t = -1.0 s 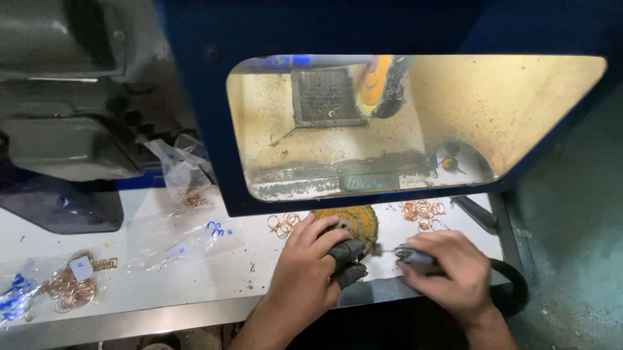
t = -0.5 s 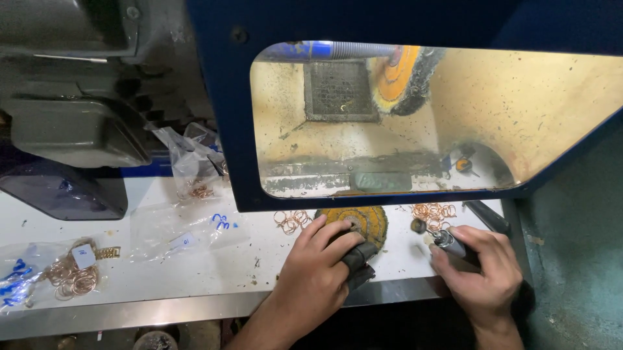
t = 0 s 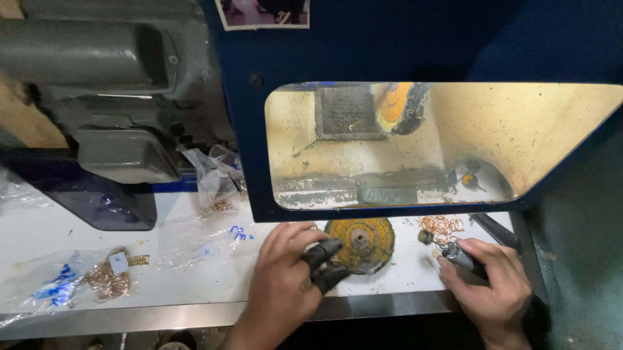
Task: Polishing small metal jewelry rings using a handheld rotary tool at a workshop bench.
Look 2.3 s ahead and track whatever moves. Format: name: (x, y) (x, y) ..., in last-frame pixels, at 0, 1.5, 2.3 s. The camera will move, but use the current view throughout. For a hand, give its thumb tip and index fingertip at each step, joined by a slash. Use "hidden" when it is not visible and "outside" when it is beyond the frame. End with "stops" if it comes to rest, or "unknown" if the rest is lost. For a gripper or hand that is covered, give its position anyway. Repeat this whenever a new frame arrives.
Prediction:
handheld rotary polishing tool: (458, 257) (474, 246) (370, 248)
left hand: (350, 275)/(334, 239) (295, 296)/(291, 252) (303, 284)/(292, 255)
right hand: (443, 255)/(461, 245) (454, 250)/(467, 230) (383, 264)/(361, 230)

